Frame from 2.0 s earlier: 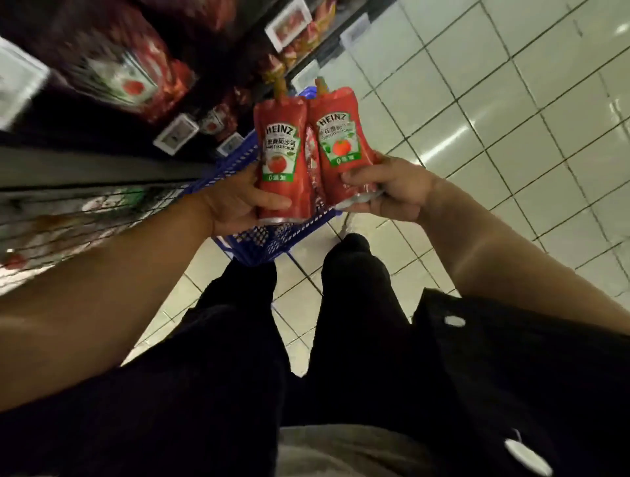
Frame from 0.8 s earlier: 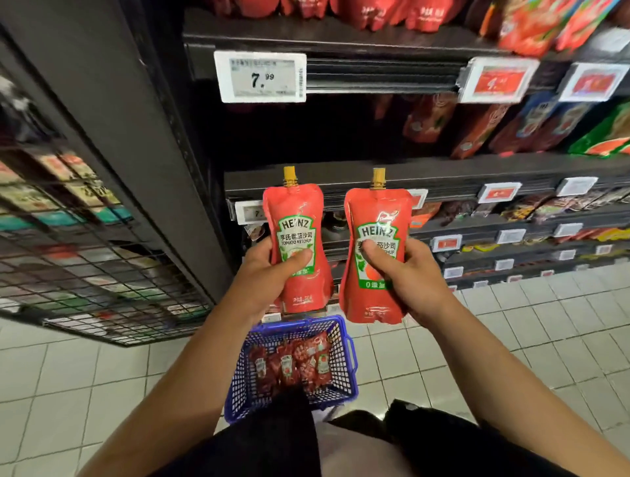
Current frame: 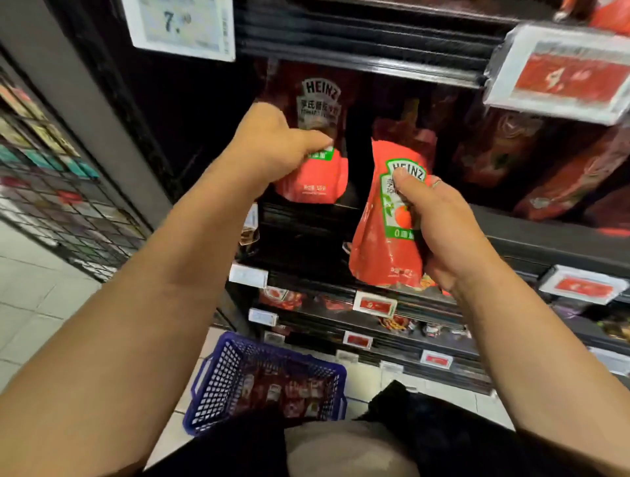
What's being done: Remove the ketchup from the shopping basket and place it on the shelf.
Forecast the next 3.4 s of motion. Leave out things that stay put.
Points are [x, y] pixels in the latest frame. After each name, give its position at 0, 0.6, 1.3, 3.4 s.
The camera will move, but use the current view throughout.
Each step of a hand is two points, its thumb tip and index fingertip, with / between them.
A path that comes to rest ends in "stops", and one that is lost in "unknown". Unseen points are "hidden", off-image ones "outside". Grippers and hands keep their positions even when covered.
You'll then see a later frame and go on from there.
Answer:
red Heinz ketchup pouch: [317, 128] [338, 108] [334, 105] [353, 75]
red Heinz ketchup pouch: [396, 211] [399, 137] [388, 116] [394, 78]
left hand: [329, 142]/[315, 142] [350, 159]/[317, 103] [344, 143]/[301, 96] [310, 92]/[246, 73]
right hand: [391, 175]/[386, 185] [390, 100]/[404, 101] [378, 122]/[428, 106] [343, 102]/[415, 88]

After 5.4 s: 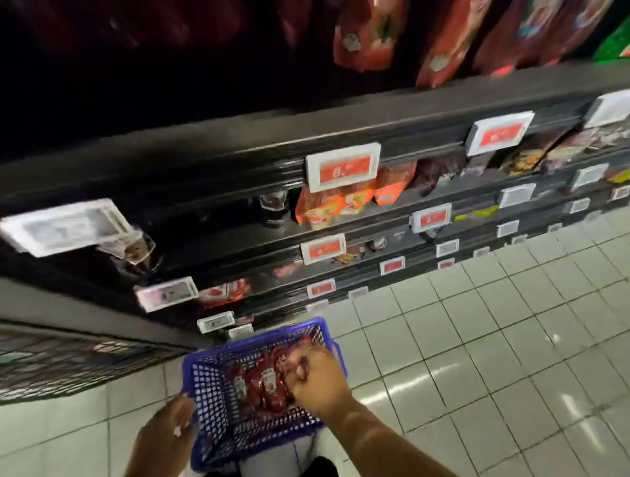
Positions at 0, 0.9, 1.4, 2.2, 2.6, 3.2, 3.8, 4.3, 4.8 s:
red Heinz ketchup pouch: hidden [234, 386] [239, 397] [180, 373] outside outside [0, 17] outside [17, 6]
red Heinz ketchup pouch: hidden [263, 379] [276, 384] [293, 344] [115, 226] [140, 86] [117, 3] outside outside
left hand: [197, 429]/[197, 408] [246, 389]/[236, 394] [249, 396]/[242, 399] [181, 366]/[203, 359] outside [32, 102]/outside [69, 53]/outside [66, 57]/outside [68, 75]/outside
right hand: [293, 375]/[288, 374] [258, 387]/[274, 381] [270, 386]/[274, 382] [263, 361]/[269, 333] [39, 256]/[91, 212] [102, 93]/[124, 100] [90, 11]/outside outside [112, 39]/outside

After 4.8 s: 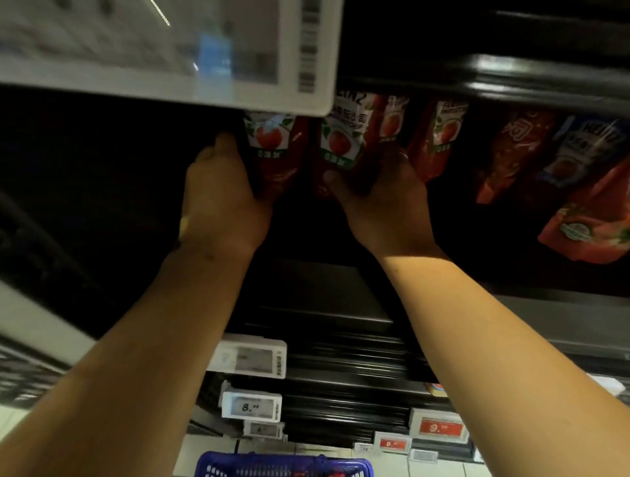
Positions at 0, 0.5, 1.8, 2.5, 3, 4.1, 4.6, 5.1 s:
red Heinz ketchup pouch: [343, 136] [326, 142] hidden hidden hidden hidden hidden hidden
left hand: [278, 187]/[239, 148] [286, 182]/[237, 146] [250, 281]/[250, 250] outside outside outside outside outside
right hand: [331, 172]/[362, 141] [323, 175]/[346, 147] [422, 342]/[430, 312] outside outside outside outside outside

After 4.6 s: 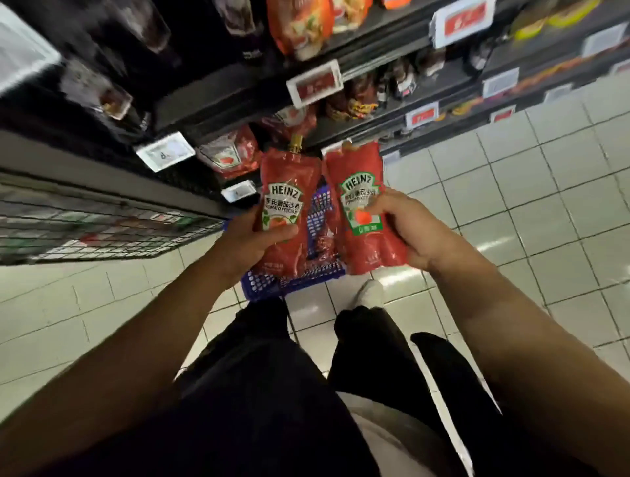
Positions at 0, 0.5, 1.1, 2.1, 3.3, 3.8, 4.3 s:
red Heinz ketchup pouch: [285, 211] [95, 64] outside outside outside hidden hidden
red Heinz ketchup pouch: [362, 207] outside outside outside outside hidden hidden
left hand: [302, 228]/[294, 209] [98, 65]/[141, 58] outside outside outside outside outside
right hand: [360, 218]/[343, 201] outside outside outside outside unknown

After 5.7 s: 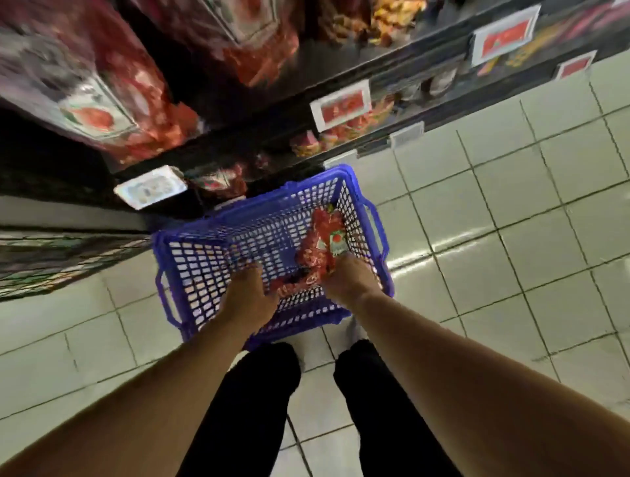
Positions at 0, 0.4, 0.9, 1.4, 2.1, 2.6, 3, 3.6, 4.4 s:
red Heinz ketchup pouch: [315, 246] [311, 245] [307, 243] [139, 328] hidden hidden hidden hidden hidden
red Heinz ketchup pouch: [338, 242] [333, 252] [322, 276] [292, 341] hidden hidden hidden hidden hidden
left hand: [277, 294]/[262, 273] [330, 253]/[310, 235] [307, 256]/[291, 240] [186, 343]/[213, 325] unknown
right hand: [322, 273]/[327, 273] [317, 227]/[314, 210] [337, 237]/[334, 231] [324, 307]/[319, 347] unknown

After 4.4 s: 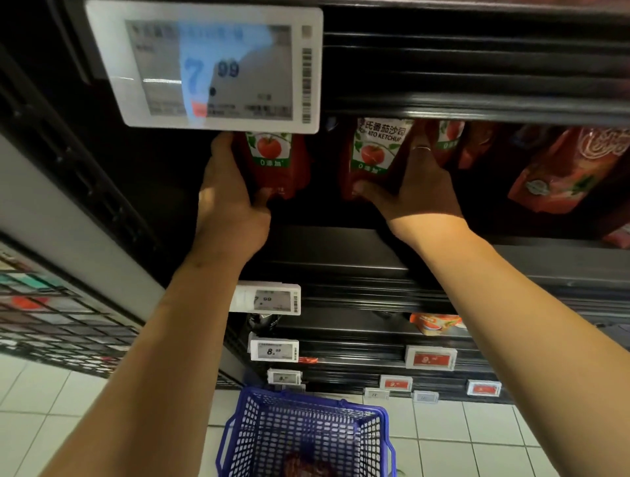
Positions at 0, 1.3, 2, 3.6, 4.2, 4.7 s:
red Heinz ketchup pouch: [270, 149] [267, 168] [267, 168] hidden hidden hidden
red Heinz ketchup pouch: [376, 150] [393, 176] [342, 165] hidden hidden hidden
red Heinz ketchup pouch: [308, 467] [308, 467] [308, 467] [305, 468] outside outside
left hand: [268, 193]/[238, 134] [271, 203]/[240, 164] [255, 414]/[265, 403] [308, 458]/[300, 454] outside outside
right hand: [358, 183]/[399, 141] [367, 204]/[378, 182] [427, 470]/[425, 463] outside/[319, 459] outside outside

